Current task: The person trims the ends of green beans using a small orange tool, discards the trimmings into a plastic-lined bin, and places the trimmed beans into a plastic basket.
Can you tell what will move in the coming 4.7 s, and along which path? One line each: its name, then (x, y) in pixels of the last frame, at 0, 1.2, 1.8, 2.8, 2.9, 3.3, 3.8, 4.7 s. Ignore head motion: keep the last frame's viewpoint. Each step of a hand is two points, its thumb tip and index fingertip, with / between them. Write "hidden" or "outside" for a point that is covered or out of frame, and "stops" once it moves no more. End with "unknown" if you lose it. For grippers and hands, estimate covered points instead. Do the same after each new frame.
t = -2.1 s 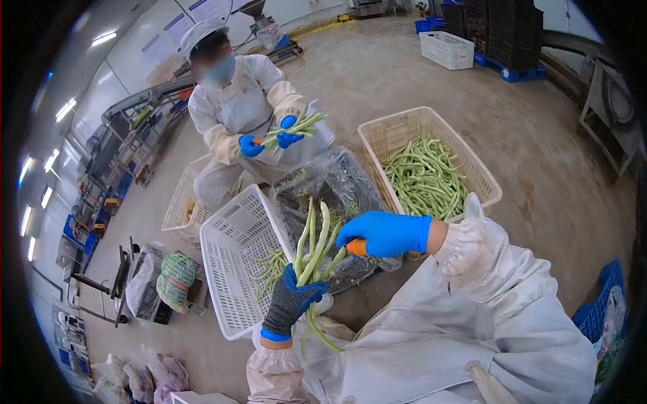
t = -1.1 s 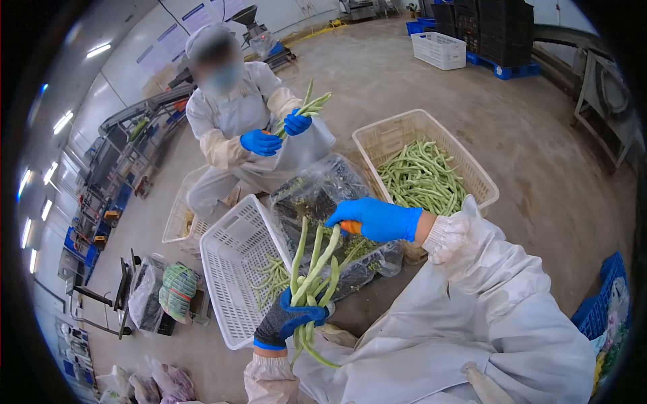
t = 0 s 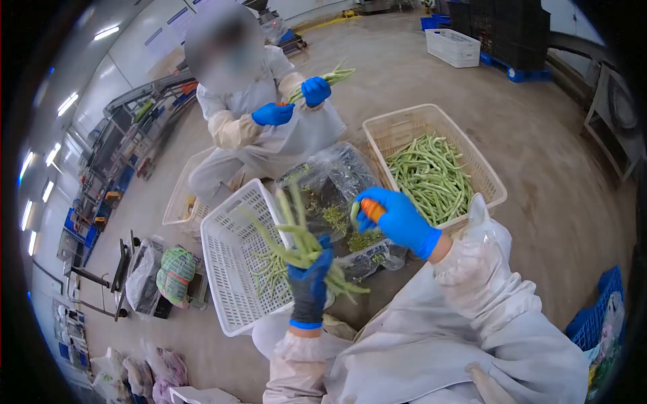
bunch of green beans: (306, 252) (275, 278) (275, 273) (291, 275) (300, 270) (315, 267) (319, 270) (313, 283)
small orange-handled knife: (370, 209) (375, 240) (348, 260) (402, 207) (366, 243) (333, 268) (343, 255) (378, 168)
left hand: (326, 255)/(318, 242) (266, 267)/(262, 265) (271, 262)/(260, 260) (292, 268)/(296, 263) (307, 264)/(309, 259) (332, 269)/(307, 260) (335, 272)/(320, 263) (328, 301)/(328, 289)
right hand: (365, 202)/(357, 201) (363, 238)/(358, 229) (340, 259)/(336, 262) (398, 202)/(392, 187) (360, 240)/(354, 225) (335, 267)/(331, 262) (340, 252)/(336, 253) (364, 177)/(353, 169)

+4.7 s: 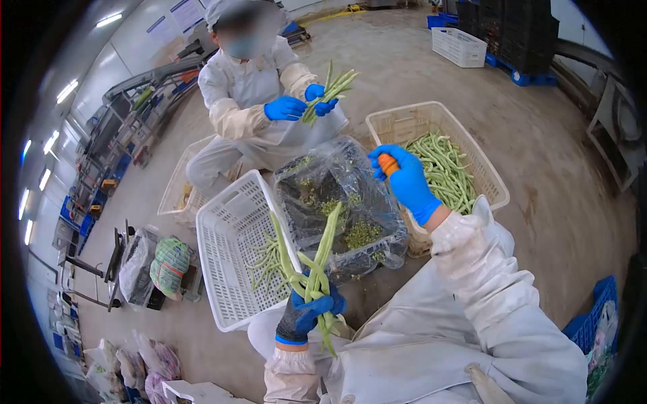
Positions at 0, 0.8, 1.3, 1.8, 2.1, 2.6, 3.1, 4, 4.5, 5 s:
bunch of green beans: (314, 283) (318, 288) (307, 265) (300, 274) (282, 275) (286, 274) (292, 268) (328, 269) (327, 265) (333, 268)
small orange-handled knife: (386, 165) (362, 213) (394, 186) (373, 225) (362, 260) (368, 241) (351, 247) (344, 252) (346, 236) hidden
left hand: (330, 302)/(330, 289) (331, 303)/(332, 292) (324, 264)/(321, 255) (305, 263)/(303, 256) (278, 262)/(277, 254) (277, 261)/(276, 255) (296, 258)/(292, 251) (347, 274)/(331, 262) (343, 271)/(328, 259) (348, 272)/(330, 260)
right hand: (372, 174)/(361, 165) (355, 207)/(348, 206) (386, 181)/(379, 181) (361, 229)/(353, 226) (360, 258)/(348, 245) (365, 243)/(357, 238) (351, 247)/(341, 235) (341, 254)/(330, 248) (343, 228)/(335, 220) (344, 249)/(341, 245)

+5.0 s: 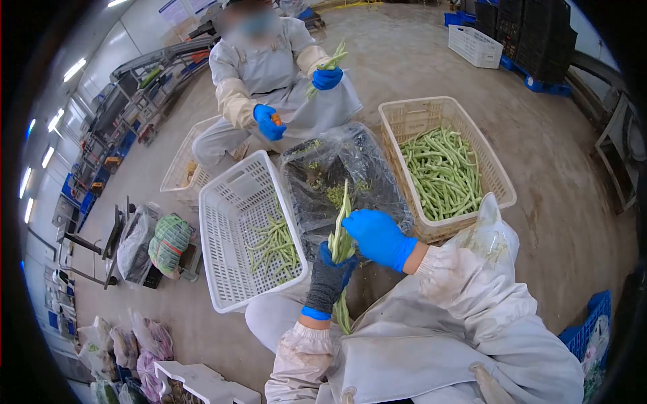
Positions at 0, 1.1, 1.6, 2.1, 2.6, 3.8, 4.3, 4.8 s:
bunch of green beans: (340, 252) (337, 254) (338, 259) (331, 256) (337, 252) (313, 246) (317, 256) (301, 250)
small orange-handled knife: hidden (401, 175) (352, 248) (381, 181) (337, 197) (352, 258) (385, 192) (352, 263)
left hand: (355, 258)/(336, 245) (349, 265)/(332, 247) (345, 268)/(331, 254) (342, 264)/(324, 248) (350, 248)/(348, 240) (313, 237)/(310, 229) (318, 247)/(319, 235) (290, 236)/(296, 230)
right hand: (353, 234)/(350, 230) (396, 165)/(389, 156) (356, 248)/(353, 245) (373, 191)/(368, 179) (335, 193)/(333, 179) (351, 257)/(348, 253) (378, 204)/(369, 193) (352, 265)/(343, 258)

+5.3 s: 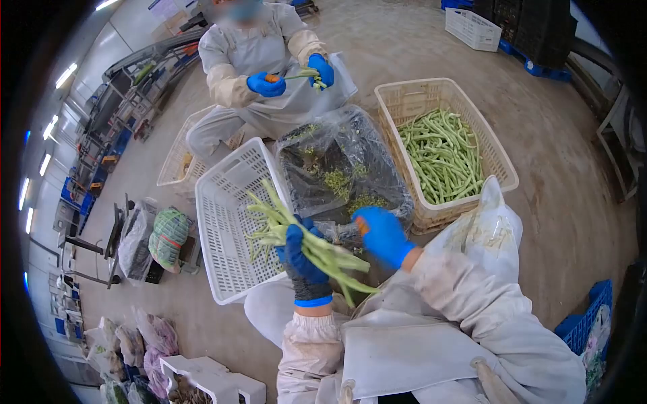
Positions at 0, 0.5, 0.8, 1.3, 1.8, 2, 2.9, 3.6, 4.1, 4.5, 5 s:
bunch of green beans: (306, 243) (275, 241) (272, 241) (250, 243) (252, 243) (243, 248) (247, 235) (255, 234) (267, 232) (280, 238) (312, 247)
small orange-handled knife: (362, 226) (350, 253) (345, 254) (363, 223) (337, 254) (374, 214) (330, 242) (353, 207) (323, 229) (338, 210) (360, 183)
left hand: (284, 229)/(287, 222) (254, 225)/(259, 222) (256, 228)/(260, 221) (227, 232)/(229, 224) (234, 233)/(232, 227) (222, 239)/(224, 233) (241, 220)/(228, 223) (229, 226)/(235, 224) (241, 222)/(251, 221) (259, 221)/(268, 221) (306, 220)/(314, 203)
right hand: (367, 221)/(361, 215) (347, 251)/(337, 239) (340, 253)/(334, 243) (361, 215)/(353, 196) (335, 250)/(329, 242) (365, 212)/(360, 207) (327, 242)/(324, 237) (352, 197)/(346, 175) (323, 229)/(317, 225) (348, 244)/(345, 240) (356, 188)/(349, 180)

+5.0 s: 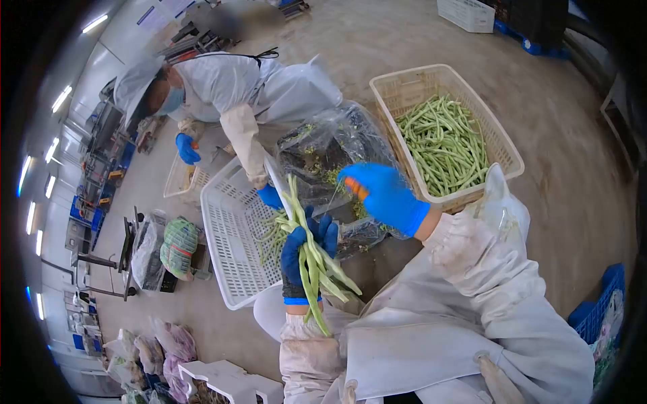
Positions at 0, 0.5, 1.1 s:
bunch of green beans: (309, 252) (311, 253) (320, 232)
small orange-handled knife: (352, 186) (377, 109) (349, 224)
left hand: (301, 227)/(309, 208) (299, 242)/(306, 209) (300, 213)/(305, 197)
right hand: (348, 191)/(341, 184) (374, 107)/(367, 98) (348, 226)/(333, 216)

